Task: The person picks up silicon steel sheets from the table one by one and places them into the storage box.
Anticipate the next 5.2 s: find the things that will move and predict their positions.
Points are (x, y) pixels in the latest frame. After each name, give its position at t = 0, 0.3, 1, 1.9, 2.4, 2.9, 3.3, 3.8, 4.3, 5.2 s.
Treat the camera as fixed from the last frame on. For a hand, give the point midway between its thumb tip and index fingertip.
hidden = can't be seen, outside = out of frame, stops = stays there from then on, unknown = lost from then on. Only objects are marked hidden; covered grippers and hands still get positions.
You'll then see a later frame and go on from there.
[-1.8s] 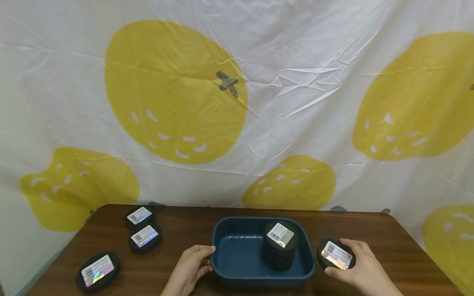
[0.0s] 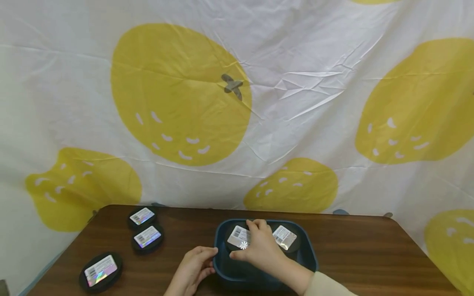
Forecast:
black round disc with holographic barcode label: (240, 239) (237, 241) (235, 249) (234, 251) (234, 252) (237, 253) stops
right hand: (235, 231) (233, 234) (232, 246) (232, 251) (231, 246) (233, 248) (261, 255) (300, 241) stops

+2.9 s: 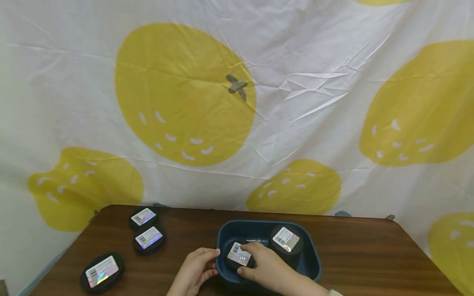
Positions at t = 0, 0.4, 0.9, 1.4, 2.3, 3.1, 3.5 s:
left hand: (218, 244) (218, 245) (218, 245) (217, 244) (211, 242) (179, 248) (148, 238)
right hand: (235, 250) (264, 257) (303, 243) (304, 247) stops

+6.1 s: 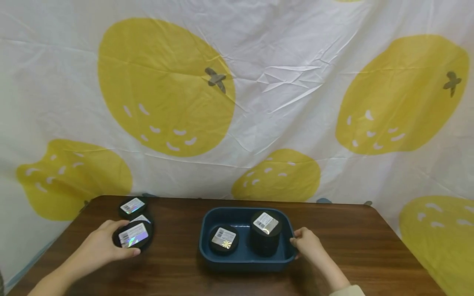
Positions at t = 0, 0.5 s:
black round disc with holographic barcode label: (133, 236) (175, 227)
left hand: (140, 230) (178, 220)

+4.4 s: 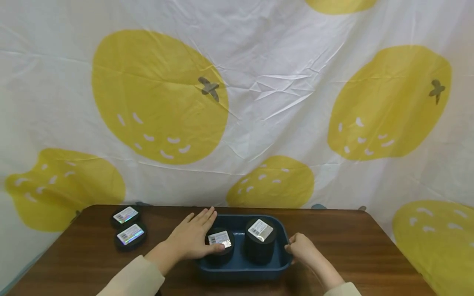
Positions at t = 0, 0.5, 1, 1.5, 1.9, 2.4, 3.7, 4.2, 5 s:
black round disc with holographic barcode label: (130, 236) (130, 236) (130, 236) (130, 236) (130, 236) (133, 234) (135, 233) (141, 229) (163, 227)
left hand: (218, 223) (193, 221) (167, 220) (146, 223) (139, 222) (137, 224) (137, 229) (145, 224) (166, 220)

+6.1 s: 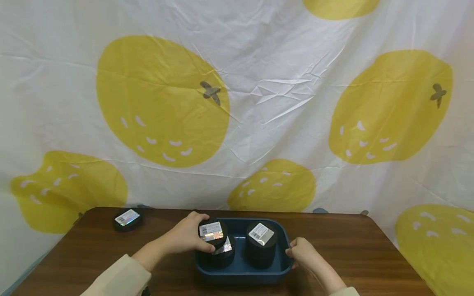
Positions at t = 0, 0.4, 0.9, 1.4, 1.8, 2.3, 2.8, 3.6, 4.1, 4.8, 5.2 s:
black round disc with holographic barcode label: (212, 233) (221, 237) stops
left hand: (211, 226) (220, 232) (219, 233) (219, 235) (219, 234) (220, 225) (197, 224) unknown

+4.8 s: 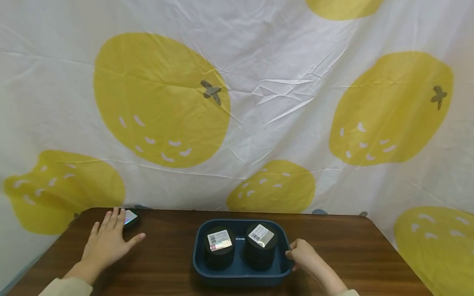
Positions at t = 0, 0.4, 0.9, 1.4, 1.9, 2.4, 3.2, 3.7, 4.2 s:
black round disc with holographic barcode label: (128, 218) (128, 218) (128, 218) (127, 216) (128, 216) (129, 219) (144, 217) (172, 219) (194, 222)
left hand: (138, 216) (131, 212) (129, 211) (132, 215) (131, 216) (130, 219) (149, 214) (174, 213) (195, 217)

